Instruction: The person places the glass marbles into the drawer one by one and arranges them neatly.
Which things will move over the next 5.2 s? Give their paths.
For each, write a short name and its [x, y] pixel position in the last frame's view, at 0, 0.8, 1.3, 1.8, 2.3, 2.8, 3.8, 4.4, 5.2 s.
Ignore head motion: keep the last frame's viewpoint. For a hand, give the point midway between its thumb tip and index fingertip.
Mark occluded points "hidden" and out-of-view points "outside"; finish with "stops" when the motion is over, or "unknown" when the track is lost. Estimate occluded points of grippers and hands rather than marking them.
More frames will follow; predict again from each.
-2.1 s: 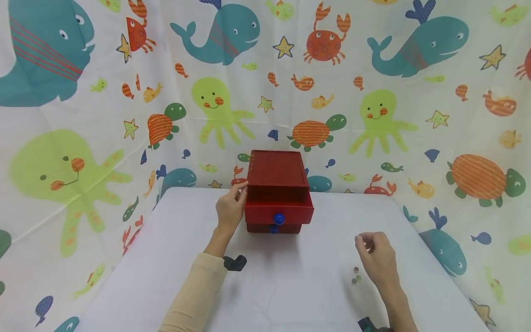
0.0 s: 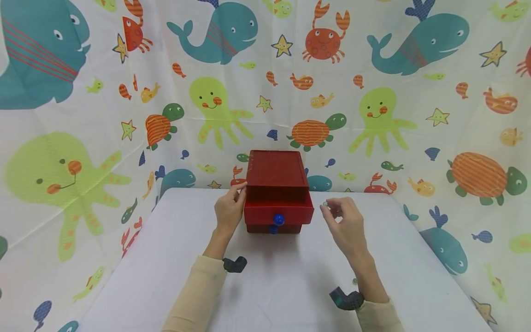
pale blue glass marble: [324, 204] [309, 198] hidden hidden hidden hidden hidden hidden hidden
right hand: [320, 206] [303, 200] [300, 201] [300, 202] [304, 203] [310, 206] [321, 211] [328, 216] [336, 224]

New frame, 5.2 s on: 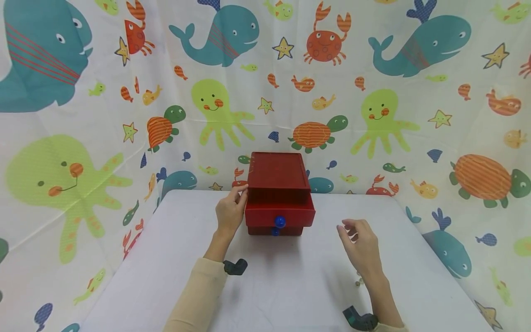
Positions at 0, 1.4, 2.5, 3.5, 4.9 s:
right hand: [337, 227] [354, 249] [358, 263] [355, 274] [355, 270]

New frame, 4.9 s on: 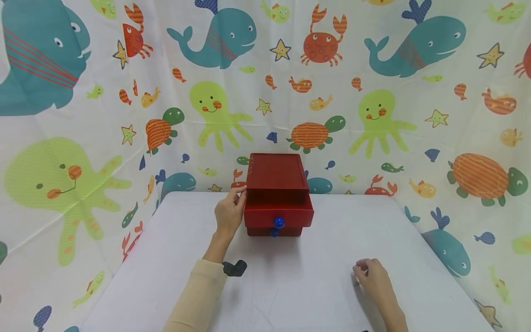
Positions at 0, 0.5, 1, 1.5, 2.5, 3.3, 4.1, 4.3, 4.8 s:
reddish glass marble: [355, 267] [354, 261] [354, 256] [351, 252] [343, 240] [333, 220] [316, 205] [311, 202] hidden
right hand: [354, 270] [352, 264] [352, 259] [350, 253] [342, 242] [329, 222] [312, 207] [308, 204] [299, 201]

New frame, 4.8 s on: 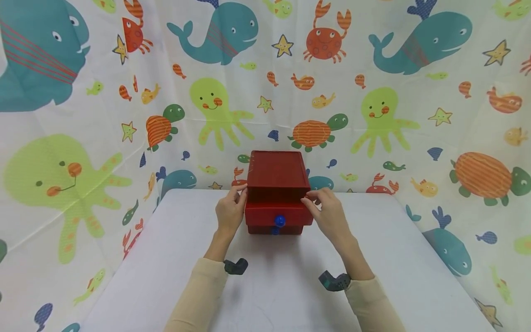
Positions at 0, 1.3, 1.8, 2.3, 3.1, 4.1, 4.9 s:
right hand: [301, 200] [302, 201] [308, 201] [316, 203] [326, 212] [333, 229] [342, 242]

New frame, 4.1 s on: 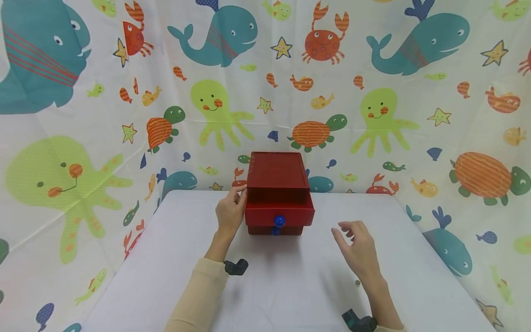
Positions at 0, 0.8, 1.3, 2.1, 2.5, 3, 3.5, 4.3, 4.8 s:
right hand: [332, 230] [341, 242] [349, 250] [354, 262] [354, 270] [353, 278] [352, 284] [354, 284] [355, 280]

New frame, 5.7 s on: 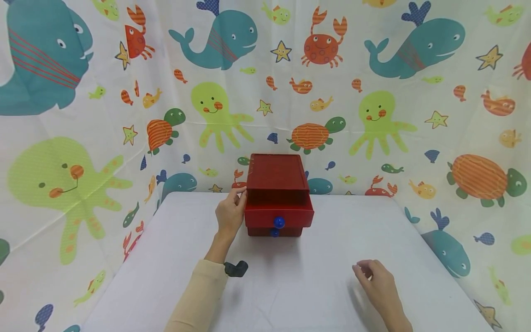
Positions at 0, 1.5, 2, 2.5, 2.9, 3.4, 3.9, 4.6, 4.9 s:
green glass marble: [355, 266] [347, 244] [337, 234] [325, 220] [316, 208] [306, 201] hidden hidden hidden
right hand: [353, 268] [345, 247] [334, 236] [321, 222] [312, 211] [301, 204] [296, 203] [301, 204] [304, 205]

